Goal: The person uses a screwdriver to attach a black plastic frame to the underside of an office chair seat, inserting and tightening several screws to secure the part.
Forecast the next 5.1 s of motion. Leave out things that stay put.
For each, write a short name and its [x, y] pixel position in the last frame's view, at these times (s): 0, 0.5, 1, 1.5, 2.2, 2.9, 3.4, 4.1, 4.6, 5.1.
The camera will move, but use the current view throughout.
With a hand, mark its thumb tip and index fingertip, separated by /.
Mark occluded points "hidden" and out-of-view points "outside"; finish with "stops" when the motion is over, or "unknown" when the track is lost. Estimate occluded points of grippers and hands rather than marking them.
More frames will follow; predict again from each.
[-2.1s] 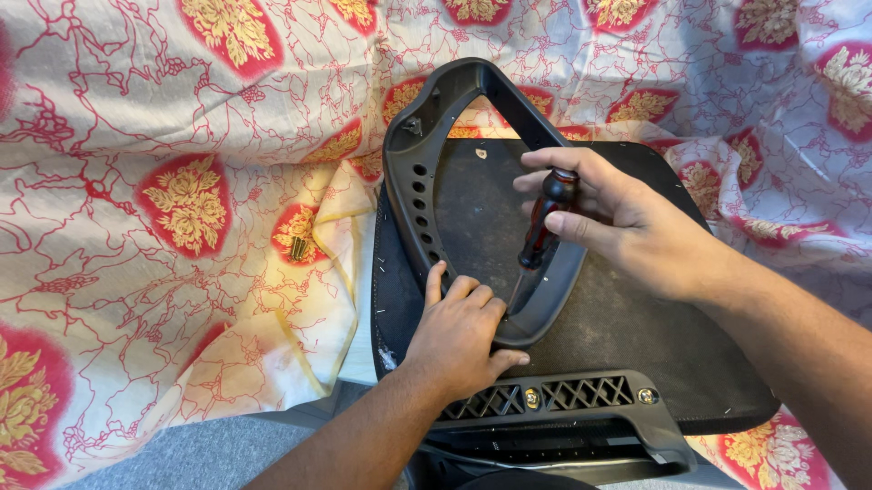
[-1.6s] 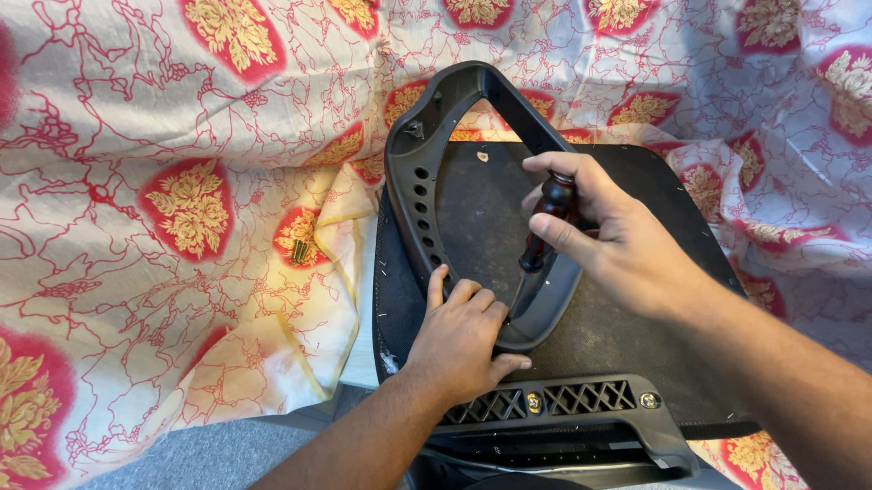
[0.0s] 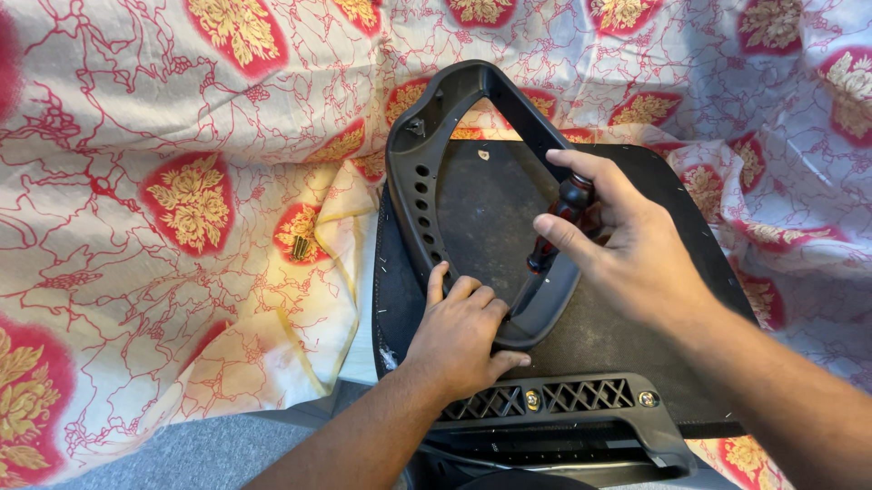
red and black screwdriver: [553, 234] [548, 235] [548, 234] [544, 239] [557, 241] [548, 238] [601, 222] [691, 422] [693, 401] [711, 397]
black plastic armrest frame: [414, 191] [414, 191] [415, 191] [416, 190] [416, 191] [415, 191] [414, 193] [434, 232] [445, 267] [445, 285]
left hand: [525, 365]/[498, 311] [523, 365]/[499, 311] [524, 364]/[499, 311] [524, 365]/[500, 309] [524, 365]/[500, 311] [525, 364]/[499, 312] [523, 363]/[498, 314] [581, 370]/[551, 289] [571, 348]/[524, 307] [561, 322]/[555, 323]
right hand: [545, 229]/[555, 160] [551, 221]/[545, 169] [556, 223]/[546, 167] [554, 234]/[535, 170] [550, 217]/[574, 192] [559, 217]/[546, 174] [614, 188]/[643, 129] [619, 320]/[626, 315] [651, 321]/[648, 300] [679, 313]/[678, 305]

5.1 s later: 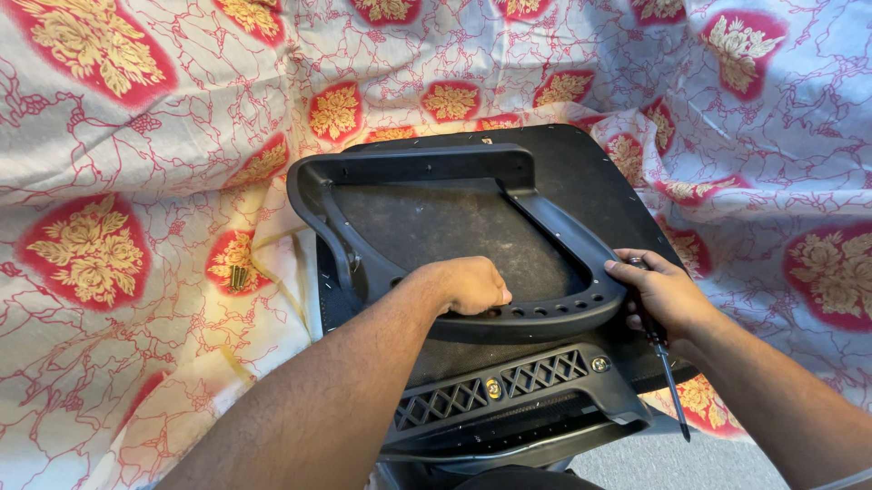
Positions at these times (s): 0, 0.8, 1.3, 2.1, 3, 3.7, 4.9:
red and black screwdriver: [655, 336] [652, 329] [649, 331] [648, 339] [630, 212] [612, 218] [647, 215]
black plastic armrest frame: [395, 289] [418, 296] [443, 305] [442, 308] [413, 303] stops
left hand: [507, 299]/[505, 301] [516, 296]/[513, 300] [222, 299]/[215, 294] [233, 295]/[214, 297] [459, 272]/[467, 262] [475, 272]/[482, 266] [492, 276]/[498, 272]
right hand: [612, 265]/[612, 258] [611, 254]/[613, 253] [609, 253]/[613, 257] [607, 254]/[610, 258] [716, 156]/[724, 142] [678, 178]/[707, 139] [703, 179]/[740, 150]

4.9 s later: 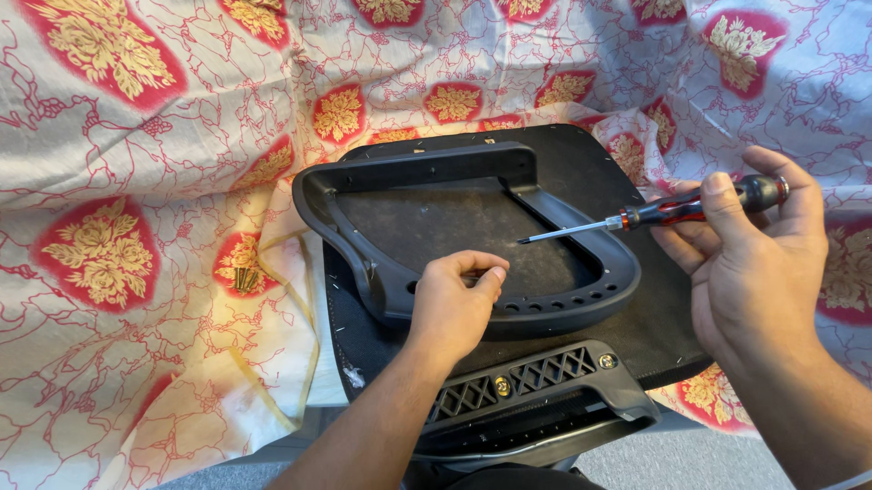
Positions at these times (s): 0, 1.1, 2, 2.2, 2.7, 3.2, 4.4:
red and black screwdriver: [659, 212] [688, 224] [666, 230] [635, 233] [605, 238] [597, 244] [576, 224]
small dark screw: [476, 275] hidden hidden hidden [516, 301] [513, 305] [524, 297]
left hand: [500, 272]/[506, 268] [521, 289]/[523, 297] [520, 299]/[519, 301] stops
right hand: [718, 177]/[755, 148] [754, 197]/[786, 176] [704, 202]/[756, 164] [654, 215]/[694, 168] [608, 227]/[642, 178] [603, 228]/[637, 179] [574, 196]/[598, 131]

